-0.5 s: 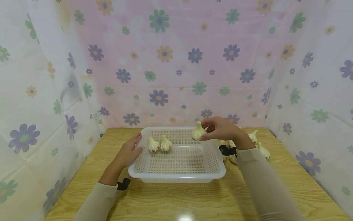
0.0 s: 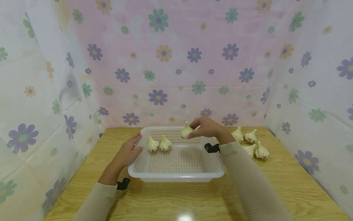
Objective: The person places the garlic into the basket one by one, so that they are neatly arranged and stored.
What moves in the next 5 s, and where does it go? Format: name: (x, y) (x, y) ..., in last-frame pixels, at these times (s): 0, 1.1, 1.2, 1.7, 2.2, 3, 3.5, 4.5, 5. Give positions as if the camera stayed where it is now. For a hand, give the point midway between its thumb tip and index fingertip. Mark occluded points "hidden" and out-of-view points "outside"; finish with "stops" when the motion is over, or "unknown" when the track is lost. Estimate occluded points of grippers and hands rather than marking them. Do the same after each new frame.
white garlic bulb: (187, 131) (180, 142) stops
right hand: (191, 133) (185, 142) (185, 143) (184, 144) (185, 148) (184, 148) (185, 147) (194, 130) (214, 128)

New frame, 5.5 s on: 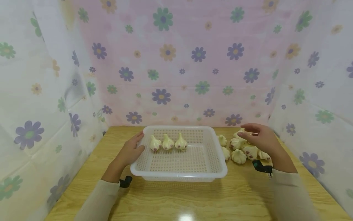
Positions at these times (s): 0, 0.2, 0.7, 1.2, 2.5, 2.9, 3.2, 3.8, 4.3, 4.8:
white garlic bulb: (264, 154) (264, 154) (264, 154) (264, 154) (265, 151) (266, 151) (268, 149) (269, 145) (269, 142) (266, 139)
right hand: (244, 131) (254, 132) (263, 140) (264, 146) (265, 150) (266, 149) (269, 146) (271, 142) (271, 139) (268, 137)

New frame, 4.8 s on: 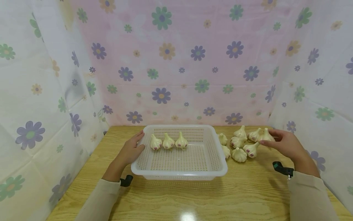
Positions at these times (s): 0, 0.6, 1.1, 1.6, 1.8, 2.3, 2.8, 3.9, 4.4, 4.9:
white garlic bulb: (266, 138) (264, 134) (260, 132) (255, 131) (250, 128) (229, 117) (213, 114) (193, 133) (192, 137) (193, 140)
right hand: (268, 135) (266, 132) (263, 129) (258, 128) (254, 125) (232, 116) (215, 113) (196, 131) (195, 138) (196, 139)

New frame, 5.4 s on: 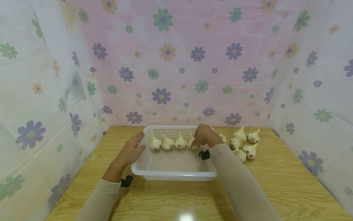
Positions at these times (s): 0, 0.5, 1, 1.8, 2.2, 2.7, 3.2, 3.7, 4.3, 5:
right hand: (197, 144) (197, 146) (197, 145) (195, 136) (195, 130) (203, 124) (227, 126) (257, 128) (261, 141) (258, 147)

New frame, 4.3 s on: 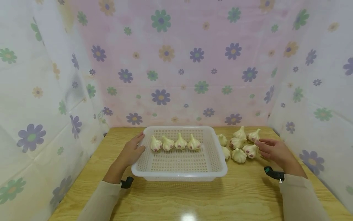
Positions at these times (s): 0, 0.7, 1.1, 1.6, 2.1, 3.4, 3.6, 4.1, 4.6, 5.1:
white garlic bulb: (250, 151) (250, 151) (250, 150) (250, 150) (250, 150) (253, 145) (253, 143) (252, 139) (244, 130) (228, 122)
right hand: (262, 141) (259, 147) (255, 152) (256, 154) (254, 154) (255, 147) (255, 145) (254, 139) (247, 128) (231, 119)

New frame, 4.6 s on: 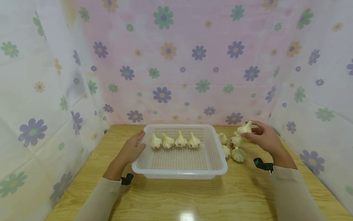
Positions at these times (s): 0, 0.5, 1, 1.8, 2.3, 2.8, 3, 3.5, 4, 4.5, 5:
white garlic bulb: (245, 130) (229, 121) (211, 119) (188, 125) (177, 133) (166, 143) (163, 145) (158, 150) (154, 153) stops
right hand: (248, 128) (232, 118) (214, 116) (191, 125) (179, 134) (170, 144) (168, 147) (164, 151) stops

